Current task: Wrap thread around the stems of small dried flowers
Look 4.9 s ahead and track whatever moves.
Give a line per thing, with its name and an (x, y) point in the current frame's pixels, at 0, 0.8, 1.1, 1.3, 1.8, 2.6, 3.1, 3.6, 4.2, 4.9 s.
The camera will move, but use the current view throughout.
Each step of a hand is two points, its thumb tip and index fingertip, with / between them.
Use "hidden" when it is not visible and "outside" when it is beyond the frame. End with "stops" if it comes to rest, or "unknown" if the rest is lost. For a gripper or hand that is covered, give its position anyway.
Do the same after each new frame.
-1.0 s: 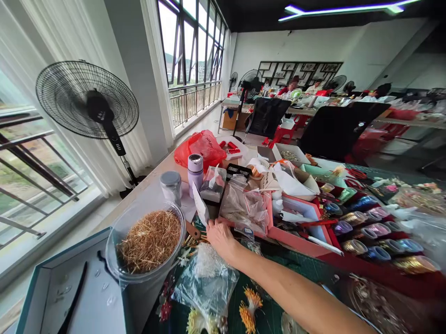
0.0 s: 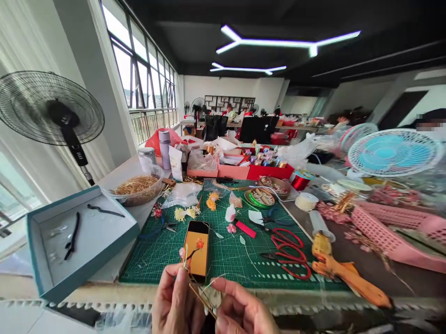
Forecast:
pale green thread-wrapped stem: (185, 258) (192, 292) (200, 269) (218, 271) (242, 278) (224, 263) (224, 267) (200, 267) (210, 273) (211, 284)
small pink flower bud: (183, 252) (186, 284) (196, 263) (217, 262) (241, 272) (225, 253) (221, 259) (198, 261) (207, 266) (208, 277)
gold wire sprig with pale petals: hidden outside (220, 327) (228, 324) outside (230, 316) outside (223, 324) (230, 325) outside
left hand: (185, 264)/(189, 274) (188, 310)/(193, 311) (197, 284)/(201, 290) (218, 277)/(217, 288) (239, 279)/(234, 287) (226, 267)/(222, 277) (218, 274)/(217, 283) (200, 277)/(205, 290) (209, 283)/(205, 290) (208, 295)/(215, 307)

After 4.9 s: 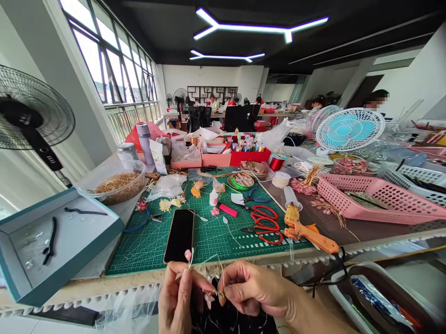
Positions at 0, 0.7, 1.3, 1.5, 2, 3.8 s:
pale green thread-wrapped stem: (191, 260) (191, 255) (190, 251) (191, 249) (193, 246) (153, 239)
small pink flower bud: (188, 254) (188, 250) (188, 247) (188, 244) (189, 241) (150, 236)
gold wire sprig with pale petals: (213, 296) (213, 274) (204, 300) (204, 298) hidden hidden
right hand: (222, 293)/(222, 295) (218, 286)/(221, 292) (205, 301)/(210, 305) (205, 303)/(209, 312) (216, 296)/(207, 305) (207, 230)/(197, 216)

